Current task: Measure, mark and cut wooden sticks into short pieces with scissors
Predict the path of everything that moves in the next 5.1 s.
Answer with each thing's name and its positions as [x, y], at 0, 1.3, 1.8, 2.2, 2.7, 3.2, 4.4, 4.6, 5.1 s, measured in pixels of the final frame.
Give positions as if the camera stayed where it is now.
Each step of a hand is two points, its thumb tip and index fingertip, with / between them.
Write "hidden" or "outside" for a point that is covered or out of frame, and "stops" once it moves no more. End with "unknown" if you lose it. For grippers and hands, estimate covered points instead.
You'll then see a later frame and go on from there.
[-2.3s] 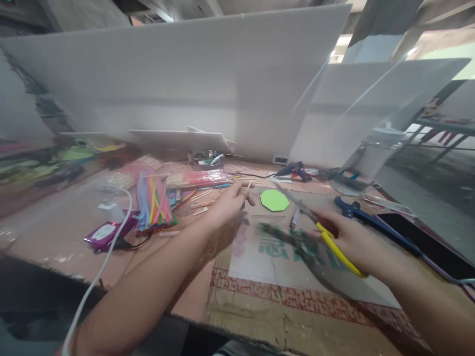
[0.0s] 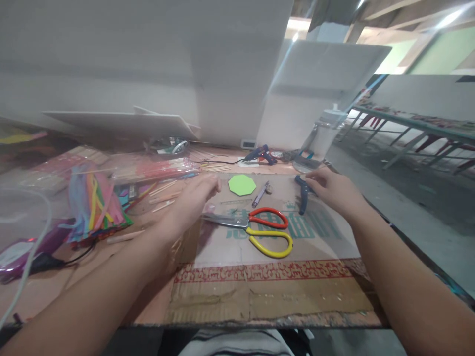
scissors with red and yellow handles: [253, 227] [252, 225] [268, 207] stops
left hand: [218, 175]/[216, 191] [229, 187]/[234, 190] [232, 189]/[238, 193] [240, 198]/[241, 203] [238, 192]/[232, 208] [234, 191]/[238, 194] [236, 201]/[243, 210] [235, 201]/[242, 209] [235, 193]/[233, 208]
right hand: [308, 180]/[305, 179] [266, 232]/[246, 212] [261, 222]/[263, 198] [258, 227]/[262, 200] [260, 223]/[263, 202] [259, 220]/[265, 199] [258, 228]/[262, 202] [259, 225]/[264, 205] [258, 222]/[264, 200]

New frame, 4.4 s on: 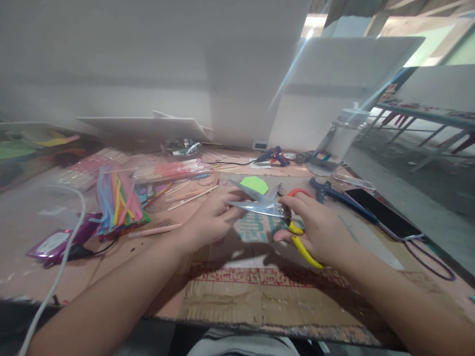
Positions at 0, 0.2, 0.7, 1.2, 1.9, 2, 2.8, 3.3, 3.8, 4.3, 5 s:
scissors with red and yellow handles: [286, 217] [287, 217] [286, 214] [285, 217] [290, 213] [290, 213] [286, 217] [285, 216] [287, 218] [295, 211] [290, 213]
left hand: [251, 203]/[257, 213] [250, 204]/[256, 212] [250, 196]/[247, 210] [246, 199]/[244, 215] [247, 191]/[245, 207] [248, 191]/[245, 208] [251, 198]/[254, 209] [251, 198]/[250, 208] [253, 200]/[248, 213] [247, 192]/[235, 209] [240, 188]/[244, 200]
right hand: [272, 232]/[276, 206] [273, 229]/[278, 209] [272, 225]/[278, 203] [273, 232]/[276, 205] [277, 220]/[280, 202] [277, 218]/[281, 200] [272, 228]/[276, 208] [271, 232]/[276, 206] [273, 231]/[278, 211] [277, 215]/[283, 200] [276, 218]/[280, 201]

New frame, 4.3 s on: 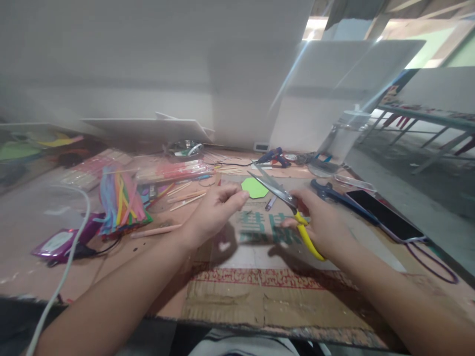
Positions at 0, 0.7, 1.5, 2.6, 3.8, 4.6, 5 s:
scissors with red and yellow handles: [296, 213] [291, 214] [287, 217] stops
left hand: [249, 193]/[236, 209] [242, 189]/[246, 201] [255, 201]/[261, 207] [253, 200]/[260, 206] [258, 209]/[263, 218] [257, 202]/[257, 198] [254, 205]/[256, 203]
right hand: [278, 216]/[285, 201] [277, 219]/[282, 202] [273, 231]/[277, 209] [273, 226]/[276, 209] [274, 239]/[274, 209] [275, 229]/[281, 204] [272, 234]/[277, 207]

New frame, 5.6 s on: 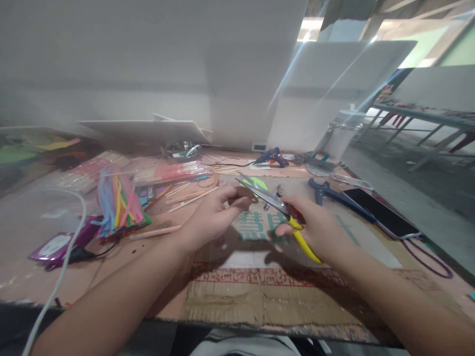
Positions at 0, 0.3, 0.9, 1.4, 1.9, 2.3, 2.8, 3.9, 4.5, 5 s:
right hand: [273, 223]/[278, 207] [271, 225]/[277, 205] [268, 233]/[273, 208] [276, 219]/[280, 202] [270, 230]/[275, 204] [269, 234]/[273, 208] [272, 221]/[278, 204] [270, 229]/[275, 204] [269, 234]/[275, 208] [270, 236]/[274, 207]

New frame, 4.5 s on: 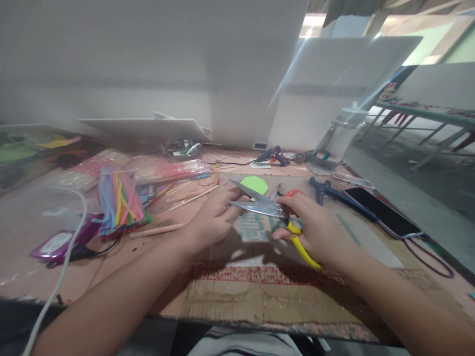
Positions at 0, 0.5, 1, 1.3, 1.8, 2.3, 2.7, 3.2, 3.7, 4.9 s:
left hand: [252, 200]/[258, 206] [248, 200]/[253, 209] [251, 201]/[251, 212] [247, 203]/[252, 213] [250, 204]/[254, 216] [252, 202]/[249, 216] [249, 195]/[255, 204] [253, 198]/[255, 200] [254, 202]/[258, 207] [242, 195]/[254, 198]
right hand: [270, 233]/[276, 206] [271, 235]/[275, 206] [270, 235]/[274, 206] [271, 236]/[274, 207] [271, 238]/[274, 207] [272, 234]/[275, 209] [273, 225]/[279, 213] [272, 223]/[278, 203] [269, 232]/[273, 207] [271, 228]/[276, 203]

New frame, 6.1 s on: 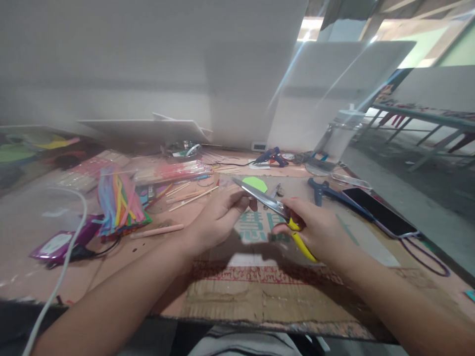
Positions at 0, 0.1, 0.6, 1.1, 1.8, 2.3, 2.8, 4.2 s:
left hand: [252, 198]/[254, 211] [251, 195]/[254, 210] [254, 201]/[261, 206] [250, 196]/[257, 201] [252, 199]/[260, 203] [251, 200]/[259, 210] [251, 199]/[258, 202] [245, 191]/[251, 190]

